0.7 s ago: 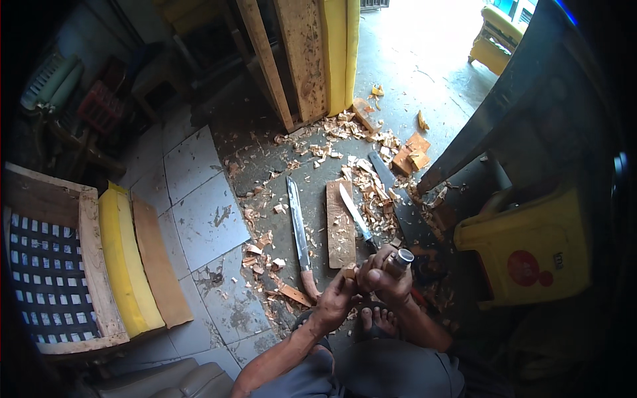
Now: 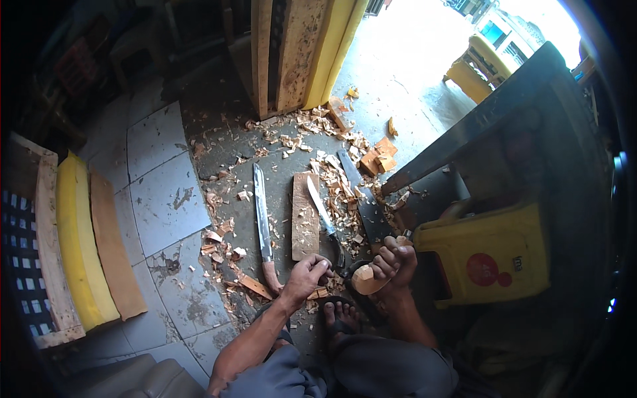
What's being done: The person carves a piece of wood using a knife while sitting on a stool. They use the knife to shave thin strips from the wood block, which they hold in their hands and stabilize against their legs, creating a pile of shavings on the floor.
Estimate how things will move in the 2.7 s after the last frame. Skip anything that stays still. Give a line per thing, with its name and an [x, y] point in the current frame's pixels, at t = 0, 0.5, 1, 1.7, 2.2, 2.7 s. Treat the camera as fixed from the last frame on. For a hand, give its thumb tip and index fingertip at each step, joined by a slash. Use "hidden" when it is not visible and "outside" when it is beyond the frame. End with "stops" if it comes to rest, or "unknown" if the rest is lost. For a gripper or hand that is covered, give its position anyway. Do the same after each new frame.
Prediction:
curved carved wooden handle with metal ferrule: [383, 269] [374, 286] [333, 293] [320, 272] [326, 264] [320, 262]
left hand: [325, 262]/[329, 266] [337, 281]/[347, 279] [318, 266]/[328, 260] [300, 260]/[308, 250] [296, 260]/[305, 242] [323, 274]/[318, 253]
right hand: [401, 248]/[398, 254] [362, 300]/[371, 296] [314, 308]/[323, 301] [313, 291]/[335, 272] [345, 266]/[335, 258] [341, 251]/[315, 271]

